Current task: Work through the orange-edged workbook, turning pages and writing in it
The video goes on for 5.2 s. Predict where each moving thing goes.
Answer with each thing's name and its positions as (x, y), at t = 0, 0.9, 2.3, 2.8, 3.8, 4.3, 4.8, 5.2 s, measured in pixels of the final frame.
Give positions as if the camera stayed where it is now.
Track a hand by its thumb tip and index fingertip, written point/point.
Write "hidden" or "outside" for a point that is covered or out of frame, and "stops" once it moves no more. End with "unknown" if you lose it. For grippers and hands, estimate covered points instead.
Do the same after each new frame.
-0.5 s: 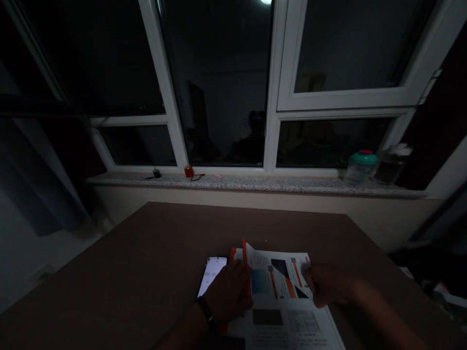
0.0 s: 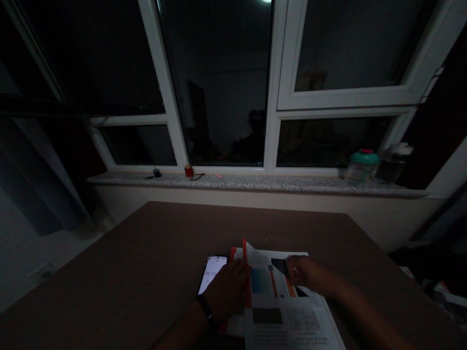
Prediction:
loose orange-edged workbook page: (277, 309) (267, 312) (255, 311) (254, 311) (247, 316) stops
small pink pen-like tool: hidden (286, 276) (281, 276) (278, 269) (282, 269) (282, 268) (285, 257) (287, 258)
left hand: (243, 291)/(254, 271) (250, 288)/(254, 271) (257, 307)/(258, 275) (257, 313)/(258, 276) (262, 321)/(264, 292) (263, 321)/(262, 296) (262, 318)/(262, 297) (259, 311)/(261, 295)
right hand: (295, 283)/(295, 281) (282, 284)/(284, 284) (279, 286)/(276, 284) (275, 274)/(274, 273) (277, 278)/(278, 274) (279, 274)/(278, 273) (281, 257)/(280, 260) (286, 257)/(283, 260)

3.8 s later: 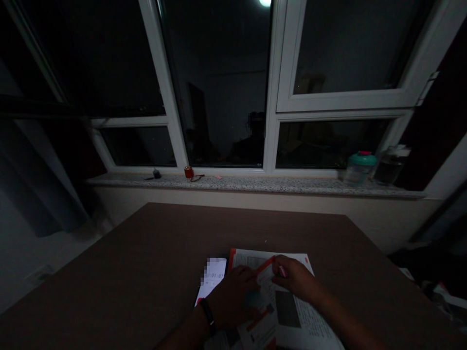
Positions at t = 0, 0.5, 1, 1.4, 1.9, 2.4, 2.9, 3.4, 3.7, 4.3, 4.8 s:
loose orange-edged workbook page: (247, 318) (247, 318) (247, 320) (247, 318) (250, 315) (238, 317) stops
small pink pen-like tool: (282, 271) (282, 270) (284, 259) (287, 259) (283, 261) (277, 263) (274, 273) hidden hidden hidden (280, 261)
left hand: (262, 323)/(264, 294) (263, 324)/(262, 298) (262, 320)/(262, 299) (259, 313)/(261, 297) (256, 311)/(265, 280) (261, 310)/(263, 288) (261, 312)/(266, 286) (260, 313)/(267, 288) (261, 311)/(269, 287) stops
right hand: (277, 280)/(278, 275) (279, 276)/(278, 275) (281, 259)/(280, 261) (285, 259)/(283, 262) (287, 268)/(273, 261) (276, 268)/(275, 266) (276, 277)/(275, 275) (278, 264)/(277, 268) (279, 280)/(278, 283) (280, 279)/(279, 282) (279, 262)/(281, 266)

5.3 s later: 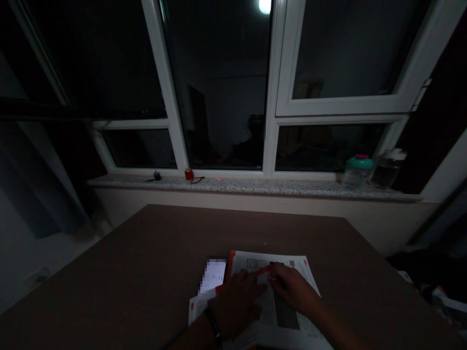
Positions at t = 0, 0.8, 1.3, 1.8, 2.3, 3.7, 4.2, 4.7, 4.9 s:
small pink pen-like tool: (272, 277) (278, 269) (281, 265) (281, 264) (282, 263) hidden hidden (274, 271) (274, 272)
right hand: (276, 281)/(274, 284) (276, 276)/(275, 282) (281, 265)/(281, 270) (276, 270)/(275, 277) (282, 262)/(283, 265) (277, 287)/(274, 288) (275, 285)/(273, 287) (277, 272)/(277, 274) (276, 274)/(277, 277)

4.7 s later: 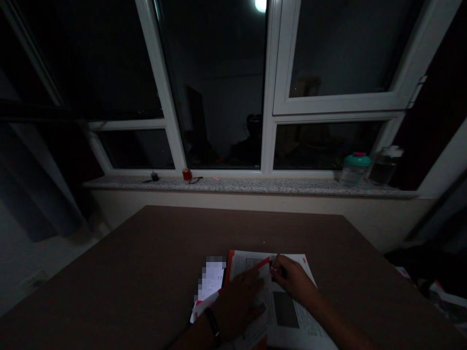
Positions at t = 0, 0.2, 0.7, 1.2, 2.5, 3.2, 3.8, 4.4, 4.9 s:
loose orange-edged workbook page: (236, 316) (237, 316) (239, 316) (239, 316) (239, 312) (240, 309) (239, 312) (240, 312) (242, 306)
left hand: (260, 311)/(268, 283) (260, 311)/(268, 283) (262, 311)/(269, 284) (262, 313)/(269, 285) (260, 310)/(268, 280) (259, 311)/(267, 279) (261, 310)/(268, 281) (261, 306)/(268, 278) (260, 296)/(266, 272)
right hand: (276, 271)/(276, 273) (275, 273)/(276, 276) (274, 282)/(274, 283) (274, 282)/(275, 285) (275, 273)/(278, 276) (276, 274)/(279, 277) (276, 283)/(276, 286) (275, 277)/(277, 281) (273, 273)/(276, 275)

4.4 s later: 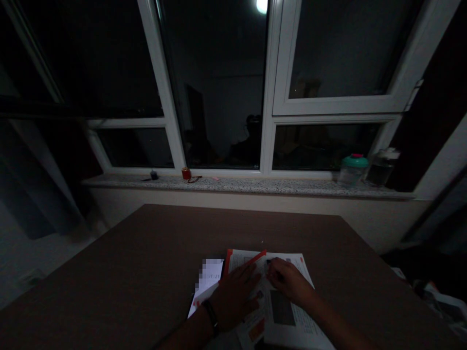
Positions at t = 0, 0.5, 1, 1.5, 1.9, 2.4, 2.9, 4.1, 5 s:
loose orange-edged workbook page: (237, 309) (239, 303) (238, 308) (238, 308) (239, 306) (239, 305) (241, 304) (243, 303) (244, 299)
small pink pen-like tool: (268, 270) (269, 267) (266, 280) (266, 276) (266, 274) (268, 271) (270, 269) (268, 276) (268, 274)
left hand: (257, 303)/(265, 276) (256, 293)/(263, 270) (257, 299)/(265, 273) stops
right hand: (272, 275)/(273, 278) (270, 271)/(273, 273) (270, 282)/(272, 283) (269, 287)/(270, 289) (269, 278)/(271, 279) (270, 280)/(271, 281) (271, 273)/(273, 276) (271, 281)/(272, 281) (270, 279)/(273, 281)

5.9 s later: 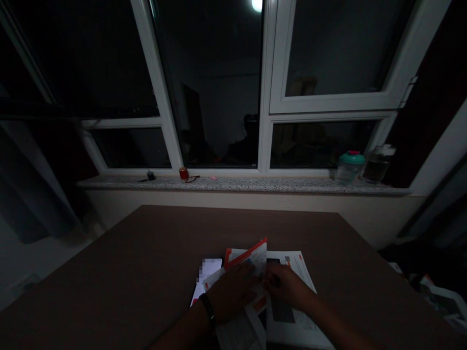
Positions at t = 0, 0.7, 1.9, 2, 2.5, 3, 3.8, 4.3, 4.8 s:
loose orange-edged workbook page: (243, 297) (245, 294) (245, 292) (245, 292) (245, 291) (245, 289) (243, 283) stops
left hand: (253, 295)/(265, 280) (256, 296)/(263, 274) (258, 310)/(261, 269) (258, 307)/(262, 268) (257, 299)/(262, 270) (259, 300)/(261, 269) (253, 291)/(261, 274) (256, 301)/(262, 271) (254, 300)/(261, 272)
right hand: (270, 285)/(270, 285) (270, 280)/(269, 279) (269, 278)/(270, 279) (268, 275)/(271, 277) (268, 281)/(269, 281) (266, 286)/(267, 288) (268, 290)/(270, 291) (266, 288)/(268, 289) (270, 297)/(272, 297)

